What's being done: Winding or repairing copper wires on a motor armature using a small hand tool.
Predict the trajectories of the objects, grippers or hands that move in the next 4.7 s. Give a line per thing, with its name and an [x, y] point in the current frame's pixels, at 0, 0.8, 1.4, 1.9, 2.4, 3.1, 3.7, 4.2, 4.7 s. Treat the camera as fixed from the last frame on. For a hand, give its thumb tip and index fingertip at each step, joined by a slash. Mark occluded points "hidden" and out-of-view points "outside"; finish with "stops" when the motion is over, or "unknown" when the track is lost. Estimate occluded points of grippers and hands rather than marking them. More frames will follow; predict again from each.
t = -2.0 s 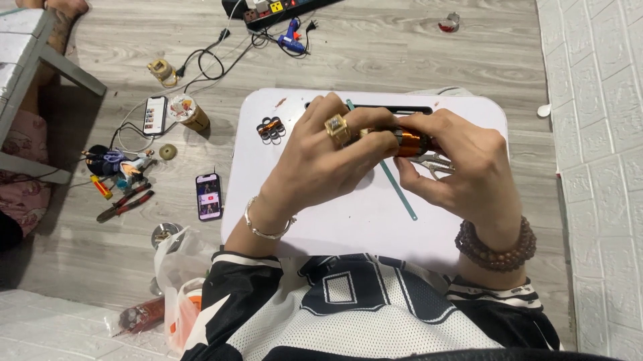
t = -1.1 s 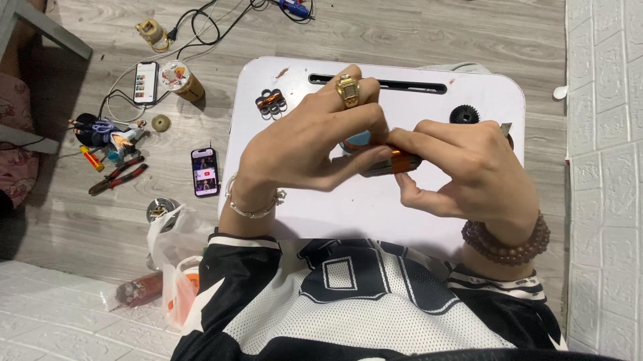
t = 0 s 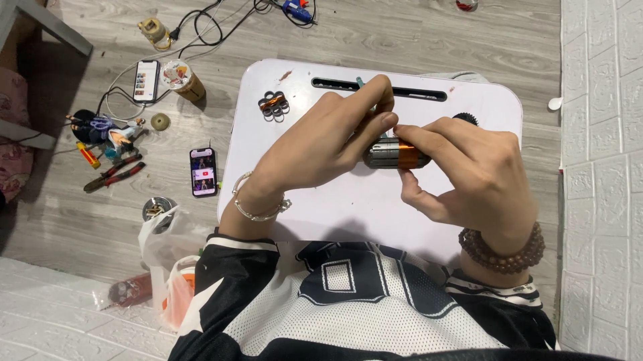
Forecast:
right hand: [409, 161]/[401, 132] [406, 155]/[402, 131] [403, 154]/[402, 129] [404, 153]/[403, 128] [406, 148]/[405, 122] [409, 149]/[407, 126] stops

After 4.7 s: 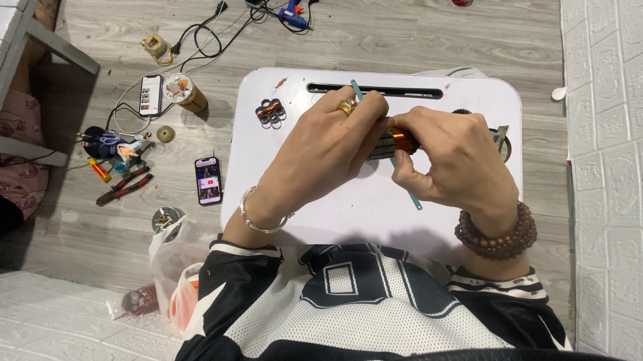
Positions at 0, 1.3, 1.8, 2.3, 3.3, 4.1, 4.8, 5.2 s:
copper and grey cylindrical motor armature: [390, 142] [393, 133] stops
left hand: [384, 120]/[369, 129] [388, 120]/[372, 125] [385, 120]/[373, 127] [393, 126]/[380, 133] [386, 122]/[371, 128] [388, 125]/[375, 131] [394, 128]/[380, 136] [392, 127]/[377, 132]
right hand: [401, 149]/[396, 132] [399, 136]/[399, 115] [397, 136]/[394, 116] [402, 140]/[395, 118] [399, 136]/[396, 117] [393, 136]/[396, 114] [400, 135]/[396, 116] [400, 134]/[397, 117]

